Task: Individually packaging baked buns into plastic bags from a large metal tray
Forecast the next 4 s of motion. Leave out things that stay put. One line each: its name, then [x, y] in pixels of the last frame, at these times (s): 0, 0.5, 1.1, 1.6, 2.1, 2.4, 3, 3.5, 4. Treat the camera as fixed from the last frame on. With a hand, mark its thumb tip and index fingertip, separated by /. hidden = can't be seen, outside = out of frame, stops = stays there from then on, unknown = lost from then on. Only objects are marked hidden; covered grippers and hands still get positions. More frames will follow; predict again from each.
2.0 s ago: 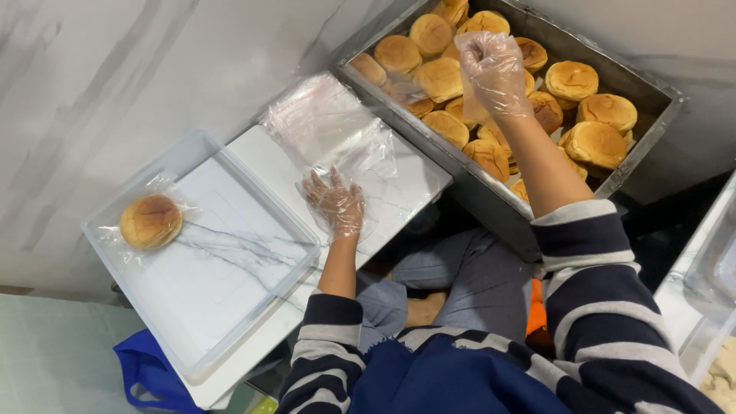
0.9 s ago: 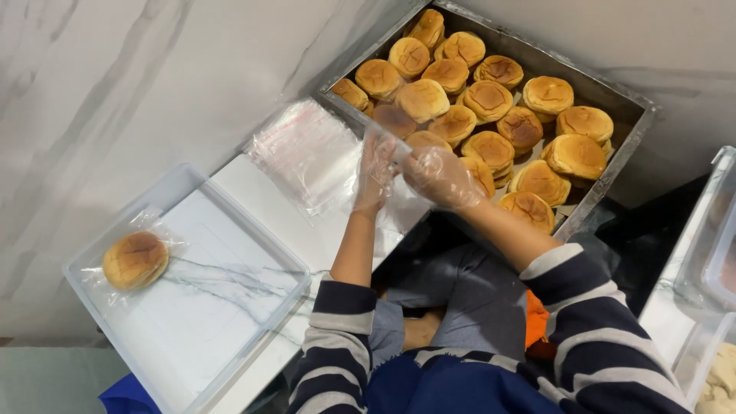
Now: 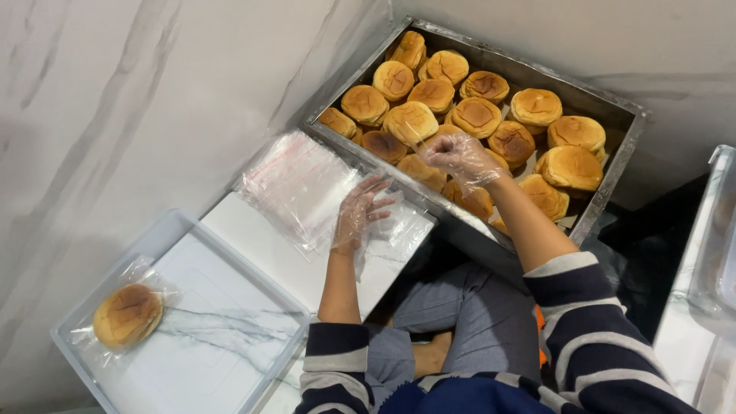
left hand: [372, 194]/[378, 177] [373, 196]/[379, 181] [364, 192]/[377, 182] [366, 192]/[381, 184] [368, 194]/[381, 184] [367, 193]/[380, 184] [369, 192]/[383, 181] [360, 191]/[372, 177] [352, 185]/[364, 171]
right hand: [428, 163]/[429, 156] [423, 164]/[418, 156] [431, 169]/[430, 162] [431, 169]/[430, 171] [427, 175]/[428, 165] [433, 167]/[426, 164] [424, 172]/[431, 163] [420, 167]/[430, 156] [425, 163]/[423, 164]

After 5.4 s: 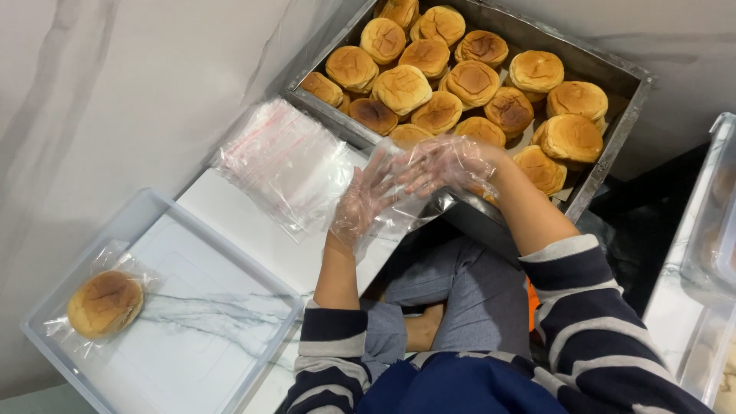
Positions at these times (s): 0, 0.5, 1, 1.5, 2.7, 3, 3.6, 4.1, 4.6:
clear plastic bag: [400, 190] [401, 179] [402, 194] [394, 202] [371, 186] [374, 184] [373, 182] [373, 186] [373, 189]
large golden bun: [570, 137] [570, 137] [570, 137] [570, 137] [570, 137] [573, 133] [571, 141] [518, 92] [540, 78]
left hand: [352, 165]/[381, 149] [335, 162]/[366, 145] [355, 160]/[376, 143] [355, 164]/[374, 158] [326, 165]/[337, 158] stops
right hand: [433, 166]/[404, 162] [452, 169]/[392, 137] [408, 169]/[381, 156] [401, 176]/[376, 177] [583, 81]/[574, 80] [606, 141]/[581, 120] [582, 138]/[587, 136] [534, 92]/[531, 79] [537, 87]/[566, 65]

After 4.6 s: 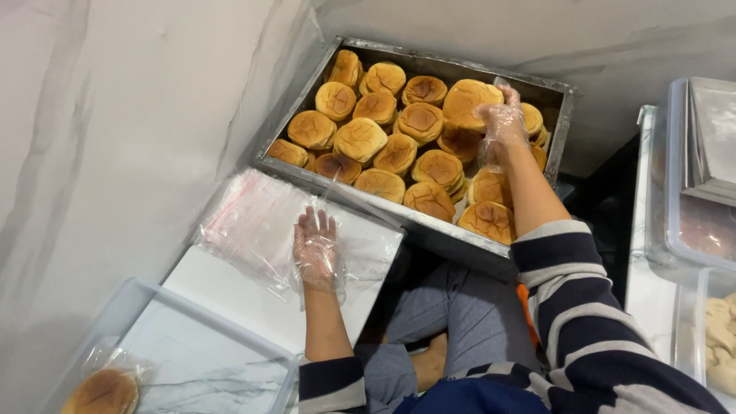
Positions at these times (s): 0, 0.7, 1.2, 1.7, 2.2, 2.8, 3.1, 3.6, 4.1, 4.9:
clear plastic bag: [342, 236] [342, 231] [342, 231] [339, 232] [338, 231] [334, 228] [338, 231] [347, 222] [345, 227] [312, 209]
large golden bun: [471, 103] [517, 142] [522, 159] [516, 162] [509, 166] stops
round golden bun: [489, 187] [489, 187] [489, 187] [498, 185] [467, 147] [384, 158] [378, 194] [356, 195] [350, 217] [311, 209]
left hand: [293, 226]/[301, 216] [296, 221]/[301, 214] [293, 224]/[300, 214] [291, 224]/[298, 215] [292, 224]/[297, 218] [285, 227]/[294, 215] [282, 225]/[297, 205] [306, 220]/[320, 205] [306, 217]/[322, 202] [282, 222]/[293, 211]
right hand: [472, 111]/[493, 87] [514, 128]/[495, 130] [495, 156]/[491, 145] [508, 181]/[494, 169] [476, 144]/[469, 130] [389, 147]/[389, 131] [373, 175]/[371, 168] [373, 183]/[370, 173] [380, 211]/[349, 192] [372, 151]/[363, 171]

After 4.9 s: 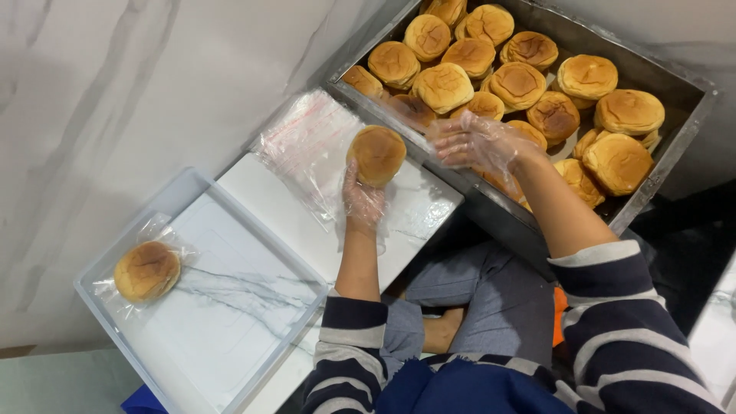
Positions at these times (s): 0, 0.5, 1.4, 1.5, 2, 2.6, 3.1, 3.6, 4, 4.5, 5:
clear plastic bag: [379, 155] [405, 163] [398, 185] [398, 185] [400, 186] [404, 188] [399, 189] [401, 190] [391, 197] [246, 248] [192, 307]
round golden bun: [376, 155] [402, 166] [397, 191] [397, 191] [401, 192] [402, 194] [398, 194] [400, 191] [391, 197] [243, 248] [192, 307]
left hand: [348, 159]/[359, 152] [345, 165]/[370, 157] [358, 180]/[356, 182] [359, 182]/[358, 185] [355, 194]/[353, 190] [367, 197]/[369, 188] [364, 195]/[362, 193] [366, 194]/[365, 195] [345, 187]/[349, 185] [197, 247]/[206, 240] [166, 317]/[152, 320]
right hand: [465, 107]/[444, 129] [442, 139]/[443, 137] [429, 162]/[441, 154] [432, 162]/[447, 157] [439, 163]/[436, 158] [441, 166]/[435, 161] [435, 180]/[429, 159] [436, 169]/[432, 167] [427, 149]/[422, 157] [407, 149]/[397, 147] [425, 147]/[416, 145]

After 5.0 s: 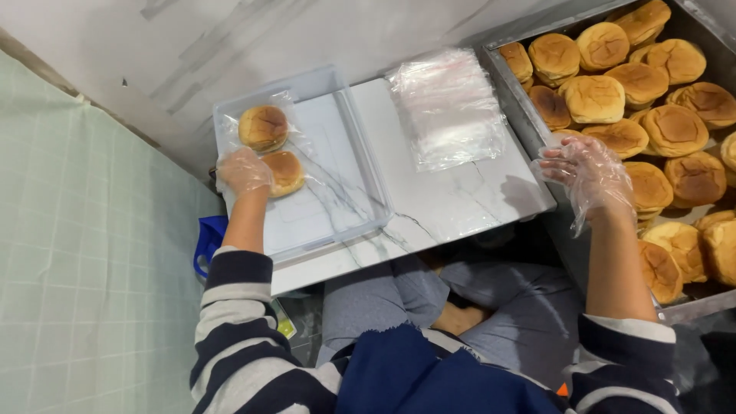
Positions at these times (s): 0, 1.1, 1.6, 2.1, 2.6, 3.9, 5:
clear plastic bag: hidden hidden [472, 108] [477, 110] [552, 91] [557, 161] [555, 172]
left hand: [255, 170]/[244, 166] [449, 130]/[450, 123] [456, 174]/[445, 144] [465, 162]/[446, 135] [496, 149]/[471, 119] [524, 134]/[535, 120] [516, 149]/[534, 129]
right hand: [575, 146]/[564, 141] [533, 142]/[534, 132] [515, 149]/[519, 136] [538, 120]/[536, 121] [591, 116]/[606, 110] [624, 157]/[629, 151] [604, 165]/[606, 162]

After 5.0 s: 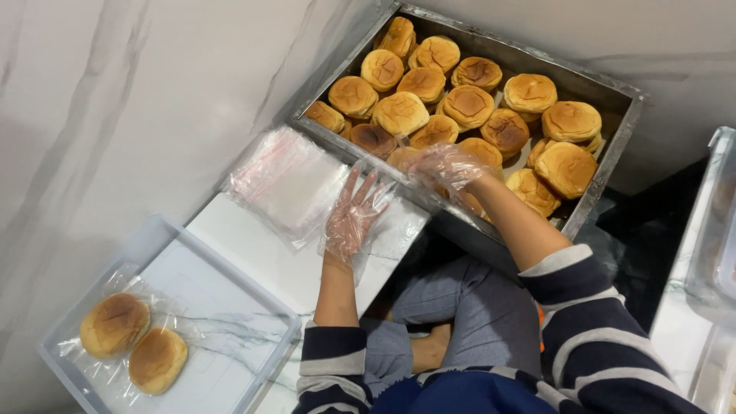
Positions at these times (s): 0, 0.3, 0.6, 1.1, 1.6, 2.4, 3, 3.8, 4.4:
clear plastic bag: [385, 198] [385, 205] [386, 205] [384, 204] [385, 208] [388, 210] [387, 216] [392, 222] [396, 211]
left hand: [348, 196]/[353, 170] [349, 197]/[353, 170] [345, 197]/[353, 173] [342, 197]/[352, 176] [341, 197]/[351, 176] [342, 193]/[353, 174] [340, 195]/[354, 175] [345, 194]/[367, 176] [346, 184]/[357, 171]
right hand: [412, 172]/[413, 167] [415, 166]/[416, 163] [415, 161]/[411, 167] [408, 170]/[399, 170] [404, 176]/[393, 177] [404, 176]/[390, 182] [419, 190]/[390, 184] [398, 203]/[371, 199] [415, 176]/[394, 175]

